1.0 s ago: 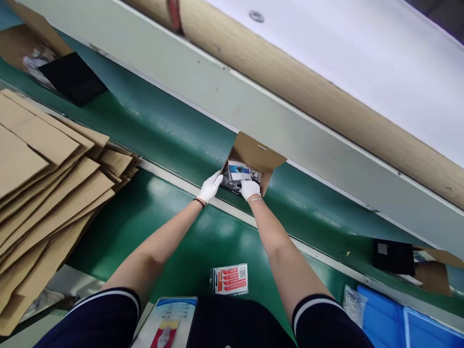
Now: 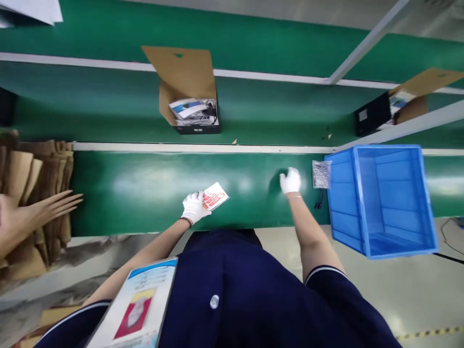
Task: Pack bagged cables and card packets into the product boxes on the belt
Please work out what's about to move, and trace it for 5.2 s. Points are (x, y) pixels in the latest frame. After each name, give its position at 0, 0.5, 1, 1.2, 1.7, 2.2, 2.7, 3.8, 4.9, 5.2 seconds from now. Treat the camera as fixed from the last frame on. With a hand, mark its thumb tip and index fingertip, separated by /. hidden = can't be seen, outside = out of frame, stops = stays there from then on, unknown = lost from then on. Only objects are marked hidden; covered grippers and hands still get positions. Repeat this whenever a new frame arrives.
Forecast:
clear zip bag with blue booklet: (212, 198) (224, 205) (228, 180) (230, 182) (255, 210) (252, 222) (253, 227) (246, 224) (244, 230) (243, 228)
red and white printed cards: (214, 197) (224, 204) (225, 177) (228, 179) hidden hidden hidden hidden hidden hidden
left hand: (209, 213)/(201, 196) (223, 211)/(215, 199) (230, 184)/(229, 175) (233, 185)/(233, 176) (252, 206)/(252, 195) (248, 211)/(243, 213) (252, 216)/(243, 219) (245, 214)/(238, 218) (245, 219)/(239, 222) (242, 217)/(239, 223)
right hand: (281, 176)/(287, 170) (225, 203)/(224, 197) (240, 197)/(237, 190) (243, 193)/(240, 191) (247, 201)/(247, 200) (242, 217)/(247, 217) (242, 224)/(249, 222) (245, 216)/(249, 213) (241, 226)/(247, 220) (243, 219)/(245, 217)

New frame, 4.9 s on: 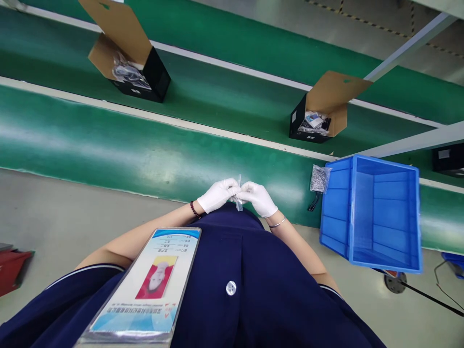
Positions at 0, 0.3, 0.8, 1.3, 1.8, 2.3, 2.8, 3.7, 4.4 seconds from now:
clear zip bag with blue booklet: (239, 192) (239, 193) (239, 193) (240, 190) (238, 184) (236, 175) (237, 179) (242, 172) (236, 168)
left hand: (241, 189)/(235, 193) (239, 190)/(234, 196) (241, 192)/(236, 197) (236, 187)/(230, 193) (237, 181)/(235, 186) (239, 181)/(237, 186) (237, 196)/(238, 162) (235, 173)/(238, 156) (228, 166)/(228, 157)
right hand: (237, 196)/(242, 194) (239, 192)/(241, 192) (242, 192)/(243, 193) (246, 186)/(250, 184) (237, 189)/(245, 181) (242, 181)/(239, 172) (238, 177)/(237, 182) (251, 171)/(252, 178) (254, 171)/(255, 173)

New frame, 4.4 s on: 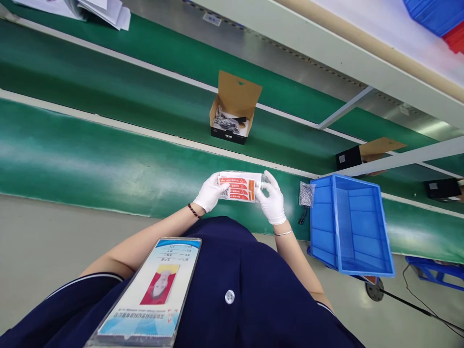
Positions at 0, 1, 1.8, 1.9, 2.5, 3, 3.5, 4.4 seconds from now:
clear zip bag with blue booklet: (239, 187) (219, 174) (220, 168) (226, 171) (229, 193) (237, 204) (239, 209) (243, 207)
red and white printed cards: (237, 189) (217, 177) (219, 170) (223, 173) (227, 194) (235, 203) (237, 209) (239, 207)
open black cardboard product box: (233, 116) (233, 116) (263, 165) stops
left hand: (232, 184)/(229, 175) (207, 172)/(208, 167) (210, 164)/(208, 161) (214, 165)/(211, 164) (216, 183)/(215, 179) (228, 192)/(227, 184) (234, 195)/(230, 181) (233, 205)/(244, 192)
right hand: (255, 189)/(255, 191) (242, 157)/(241, 156) (257, 186)/(256, 183) (258, 184)/(257, 181) (244, 198)/(242, 200) (244, 213)/(243, 213) (243, 215)/(240, 207) unknown

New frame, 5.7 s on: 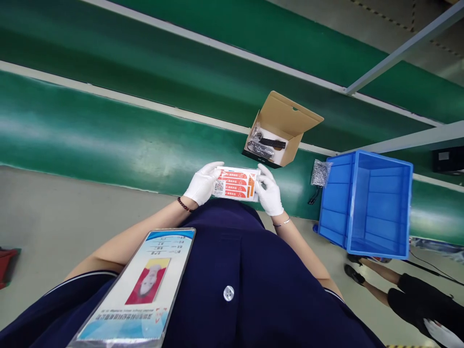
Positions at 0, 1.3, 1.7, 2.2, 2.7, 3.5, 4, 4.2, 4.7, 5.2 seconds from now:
clear zip bag with blue booklet: (237, 184) (224, 167) (233, 163) (217, 152) (215, 151) (215, 168) (212, 170) (210, 169) (211, 166) (216, 168)
red and white printed cards: (236, 185) (230, 172) (238, 169) (278, 164) (282, 165) (269, 173) (265, 168) (261, 170) (264, 166) (250, 175)
left hand: (222, 170)/(223, 163) (247, 198)/(239, 137) (219, 166)/(223, 144) (207, 159)/(207, 148) (207, 160)/(205, 151) (189, 163)/(185, 162) (187, 168)/(183, 167) (185, 167)/(183, 165) (186, 163)/(181, 164) (196, 163)/(190, 165)
right hand: (252, 183)/(253, 183) (249, 183)/(237, 171) (250, 175)/(246, 170) (296, 169)/(294, 164) (296, 170)/(295, 171) (281, 176)/(278, 177) (276, 173)/(274, 173) (274, 174)/(272, 175) (277, 170)/(275, 172) (263, 175)/(264, 179)

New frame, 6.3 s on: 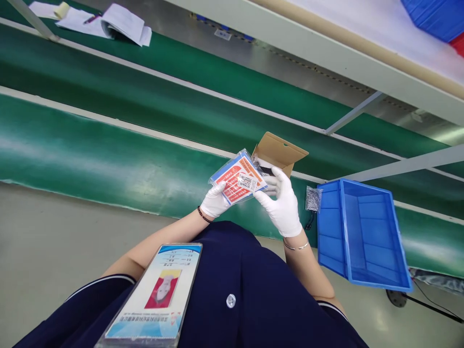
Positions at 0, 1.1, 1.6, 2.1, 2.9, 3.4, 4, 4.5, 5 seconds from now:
clear zip bag with blue booklet: (237, 178) (250, 189) (244, 198) (247, 199) (271, 170) (275, 163) stops
red and white printed cards: (239, 180) (250, 191) (241, 200) (242, 202) (264, 176) (275, 164) stops
bubble-wrapped device with black cables: (313, 199) (313, 199) (313, 199) (313, 199) (305, 201) (294, 187) (284, 205) (273, 187) (276, 185)
left hand: (227, 181)/(240, 172) (241, 174)/(246, 175) (244, 187)/(245, 191) (248, 186)/(243, 189) (271, 172)/(274, 168) (292, 193)/(286, 187) (282, 198)/(281, 203) (271, 187)/(274, 185) (262, 181)/(268, 177)
right hand: (254, 191)/(269, 167) (275, 183)/(273, 187) (250, 195)/(253, 203) (294, 188)/(291, 188) (300, 203)/(301, 203) (297, 197)/(298, 191) (296, 198)/(290, 187) (291, 188)/(285, 190) (291, 202)/(291, 201)

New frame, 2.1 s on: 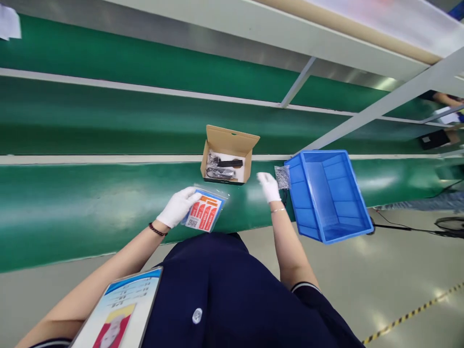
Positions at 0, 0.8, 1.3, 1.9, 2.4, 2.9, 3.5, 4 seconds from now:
clear zip bag with blue booklet: (204, 209) (232, 164) (234, 155) stops
red and white printed cards: (203, 213) (224, 174) (234, 156) stops
bubble-wrapped device with black cables: (282, 177) (276, 183) (255, 178) (241, 207) (231, 187) (230, 186) (225, 182) (226, 179)
left hand: (204, 194)/(202, 197) (233, 165)/(236, 160) (254, 184)/(250, 178) (233, 202)/(239, 203) (230, 186)/(234, 182) (219, 182)/(225, 176) (197, 166)/(208, 160) unknown
right hand: (259, 176)/(257, 176) (271, 187)/(274, 185) (260, 187)/(263, 179) (257, 191)/(251, 178) (252, 180)/(249, 182) (250, 198)/(252, 196) (257, 213)/(259, 208) (261, 207)/(263, 203)

